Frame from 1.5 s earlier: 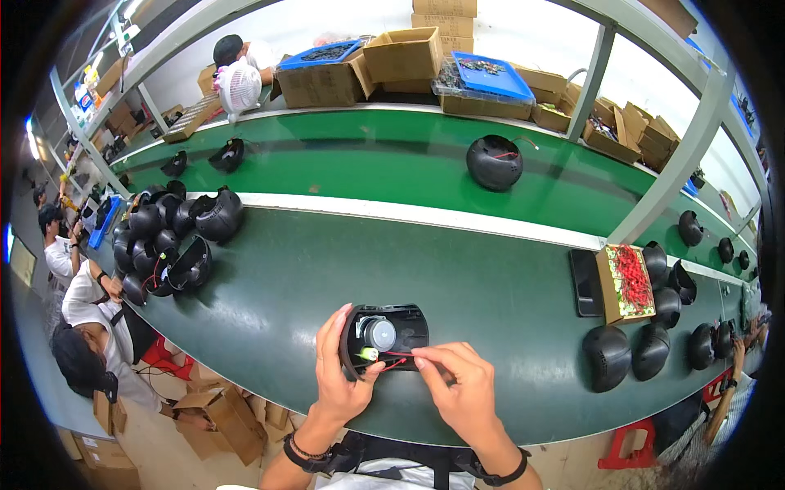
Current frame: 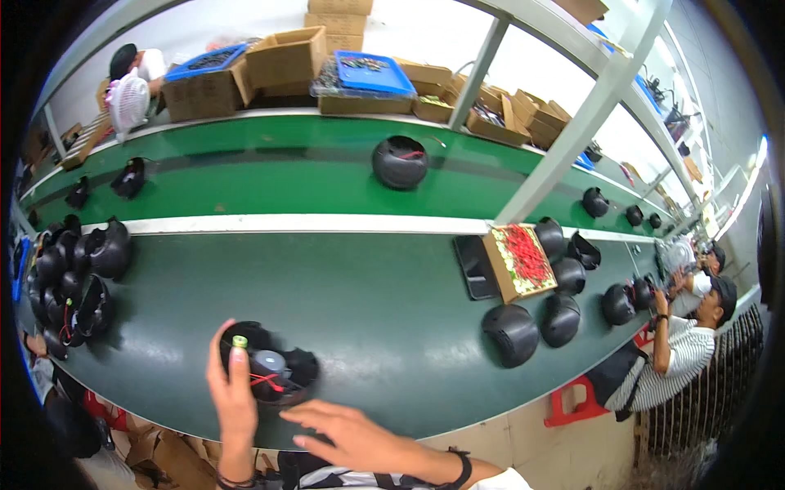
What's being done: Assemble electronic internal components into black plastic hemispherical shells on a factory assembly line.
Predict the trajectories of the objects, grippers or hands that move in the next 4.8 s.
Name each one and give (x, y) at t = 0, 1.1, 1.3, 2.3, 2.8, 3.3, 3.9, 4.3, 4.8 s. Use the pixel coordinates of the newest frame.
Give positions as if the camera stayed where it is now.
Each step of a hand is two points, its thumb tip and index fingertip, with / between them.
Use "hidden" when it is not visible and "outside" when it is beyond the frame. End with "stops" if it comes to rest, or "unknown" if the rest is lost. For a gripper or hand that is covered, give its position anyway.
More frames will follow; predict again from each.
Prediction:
black shell with speaker and wires: (269, 365) (113, 424) (134, 445) (166, 449) (179, 412) (230, 378) (247, 368) (238, 368) (301, 177)
black plastic cover shell: (109, 249) (109, 249) (109, 249) (161, 261) (288, 342) (302, 380) (289, 367) (287, 368) (323, 184)
black plastic cover shell: (93, 307) (93, 307) (98, 340) (113, 317) stops
left hand: (237, 346)/(237, 325) (207, 366)/(203, 348) (219, 371)/(214, 350) (241, 380)/(237, 361) (260, 370)/(247, 337) (284, 373)/(287, 342) (279, 370)/(291, 340) (276, 362)/(295, 341) (286, 164)/(287, 164)
right hand: (297, 439)/(284, 409) (149, 310)/(145, 280) (133, 341)/(117, 287) (168, 266)/(158, 231) (349, 338)/(333, 295) (320, 421)/(325, 345) (322, 429)/(324, 352) (319, 426)/(324, 350) (325, 397)/(353, 340)

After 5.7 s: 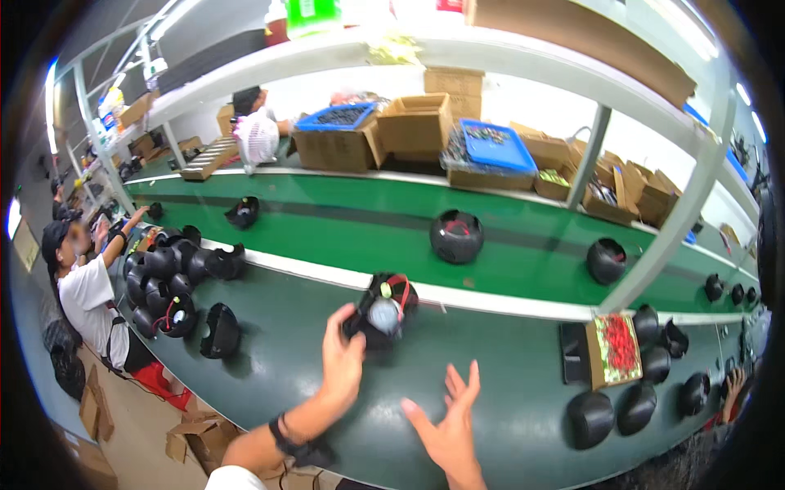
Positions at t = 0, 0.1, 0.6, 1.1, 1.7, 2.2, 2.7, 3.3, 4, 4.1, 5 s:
black shell with speaker and wires: (381, 311) (397, 380) (412, 415) (410, 413) (415, 410) (418, 404) (426, 401) (410, 404) (397, 397) (374, 389) (394, 409)
black plastic cover shell: (590, 419) (590, 419) (590, 419) (590, 419) (590, 419) (590, 419) (590, 419) (590, 419) (590, 419) (590, 419) (574, 421)
left hand: (365, 336)/(355, 305) (372, 395)/(362, 359) (391, 417)/(377, 400) (387, 420)/(389, 409) (393, 423)/(394, 412) (393, 415)/(397, 406) (396, 414)/(393, 376) (410, 413)/(412, 367) (395, 415)/(353, 378) (344, 392)/(323, 363) (396, 397)/(407, 373)
right hand: (403, 408)/(472, 367) (375, 408)/(459, 362) (396, 429)/(450, 388) (400, 430)/(433, 387) (406, 426)/(440, 385) (406, 418)/(442, 376) (411, 407)/(449, 374) (425, 423)/(427, 413) (406, 425)/(411, 422) (374, 434)/(378, 427) (553, 430)/(600, 401)

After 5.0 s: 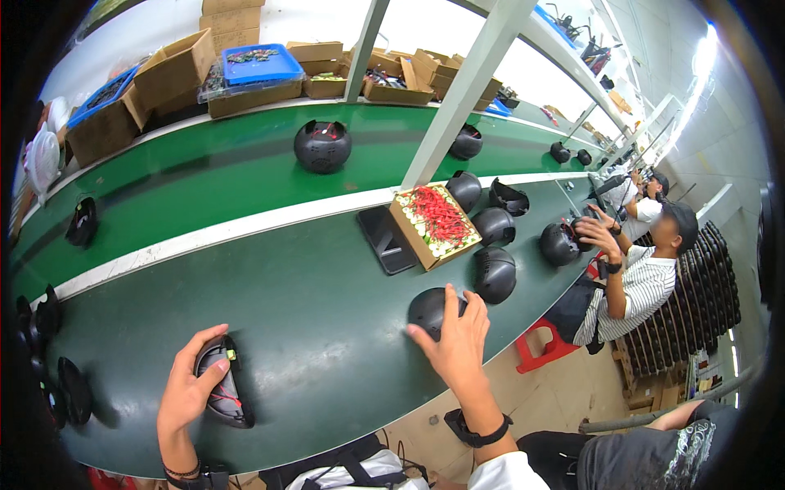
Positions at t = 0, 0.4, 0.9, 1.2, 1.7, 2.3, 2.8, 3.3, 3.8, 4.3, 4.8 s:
black shell with speaker and wires: (224, 382) (242, 386) (256, 400) (260, 402) (253, 405) (245, 380) (235, 235) (294, 140) stops
black plastic cover shell: (437, 315) (317, 369) (283, 386) (288, 387) (285, 391) (282, 372) (261, 236) (295, 161) stops
black shell with speaker and wires: (81, 223) (81, 223) (81, 223) (81, 223) (81, 223) (81, 223) (81, 223) (108, 177) (210, 307) (263, 370) (243, 372)
left hand: (228, 366)/(227, 334) (241, 368)/(241, 327) (251, 378)/(254, 338) (251, 377)/(256, 341) (239, 372)/(253, 340) (228, 348)/(240, 325) (214, 211)/(220, 200) (135, 163)/(109, 160) (212, 322)/(185, 282) (226, 378)/(229, 365) (292, 468)/(286, 448)
right hand: (421, 330)/(457, 285) (327, 412)/(306, 379) (274, 447)/(275, 354) (270, 443)/(273, 358) (275, 448)/(269, 360) (254, 422)/(283, 339) (301, 379)/(342, 315) (294, 387)/(320, 328) (229, 354)/(279, 282) (261, 381)/(286, 311) (247, 389)/(254, 328)

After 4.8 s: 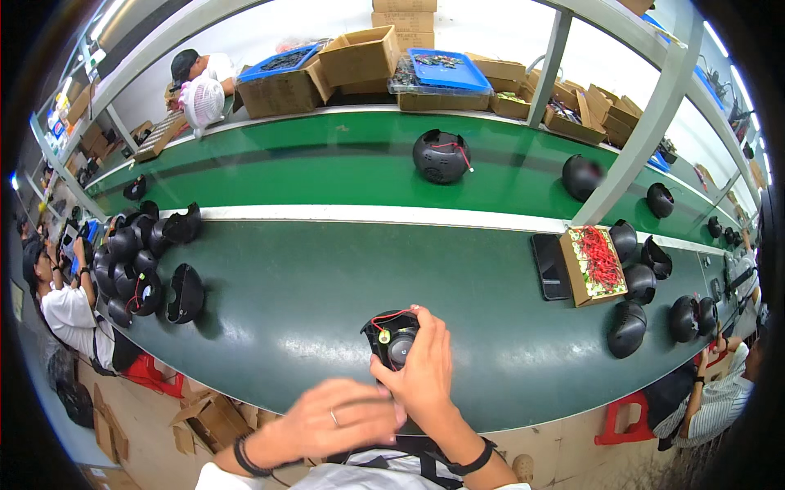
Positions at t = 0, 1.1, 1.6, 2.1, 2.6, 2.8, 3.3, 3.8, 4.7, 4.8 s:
black shell with speaker and wires: (392, 339) (381, 343) (385, 337) (394, 328) (415, 335) (423, 330) (396, 314) (362, 324) (399, 327) (396, 328)
left hand: (388, 437)/(399, 417) (364, 362)/(363, 353) (370, 353)/(371, 347) (335, 359)/(338, 330) (377, 332)/(384, 297) (380, 328)/(375, 284) (389, 340)/(346, 284) (366, 357)/(308, 315) (383, 307)/(384, 286) (381, 309)/(384, 287)
right hand: (379, 356)/(415, 306) (377, 364)/(410, 308) (387, 355)/(415, 303) (368, 334)/(403, 292) (382, 352)/(427, 295) (402, 353)/(443, 311) (419, 350)/(422, 345) (384, 361)/(390, 359) (613, 333)/(658, 316) (609, 347)/(657, 319)

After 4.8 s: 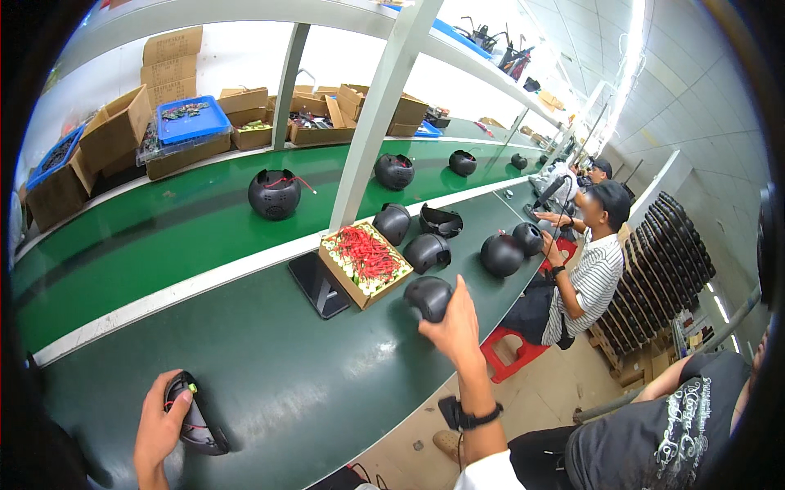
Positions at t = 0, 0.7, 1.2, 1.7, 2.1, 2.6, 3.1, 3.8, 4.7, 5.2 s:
black shell with speaker and wires: (196, 414) (200, 419) (223, 434) (231, 437) (202, 423) (131, 240) (120, 249) stops
black plastic cover shell: (428, 300) (254, 426) (274, 427) (283, 426) (265, 416) (184, 234) (191, 230) stops
left hand: (185, 398)/(179, 375) (212, 415)/(211, 384) (218, 414)/(218, 383) (222, 413)/(219, 377) (206, 400)/(213, 372) (141, 224)/(137, 228) unknown
right hand: (425, 323)/(463, 275) (262, 468)/(246, 391) (260, 470)/(242, 395) (265, 472)/(249, 397) (256, 458)/(246, 385) (260, 425)/(260, 376) (253, 420)/(253, 374) (268, 409)/(267, 377) (220, 445)/(230, 373) (222, 463)/(235, 392)

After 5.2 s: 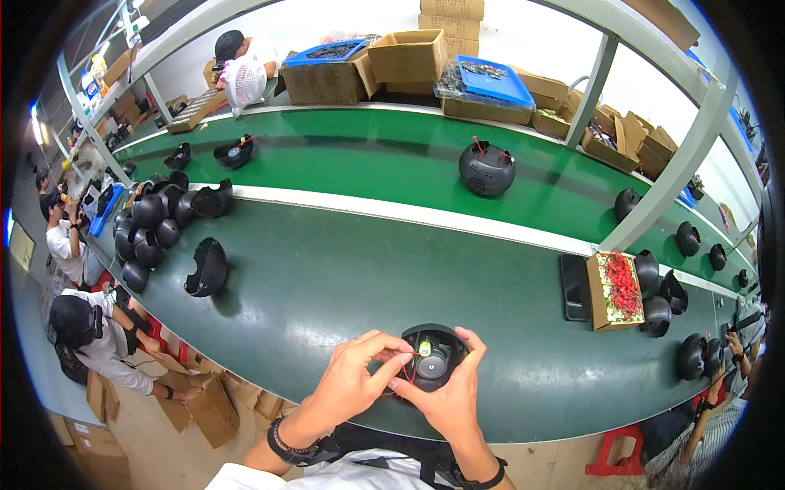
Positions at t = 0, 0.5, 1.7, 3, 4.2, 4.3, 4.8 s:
black plastic cover shell: (207, 267) (207, 267) (207, 267) (207, 267) (207, 267) (207, 267) (242, 265)
black shell with speaker and wires: (430, 359) (427, 359) (438, 357) (433, 352) (214, 349) (209, 348) (222, 344)
left hand: (406, 360)/(405, 349) (398, 359)/(399, 350) (402, 369)/(416, 351) (422, 357)/(425, 303) (202, 341)/(211, 329) (194, 339)/(202, 330) (222, 321)/(223, 308)
right hand: (393, 377)/(459, 331) (399, 367)/(458, 327) (426, 360)/(463, 321) (436, 380)/(464, 351) (282, 381)/(269, 351) (272, 355)/(260, 317) (239, 304)/(255, 223)

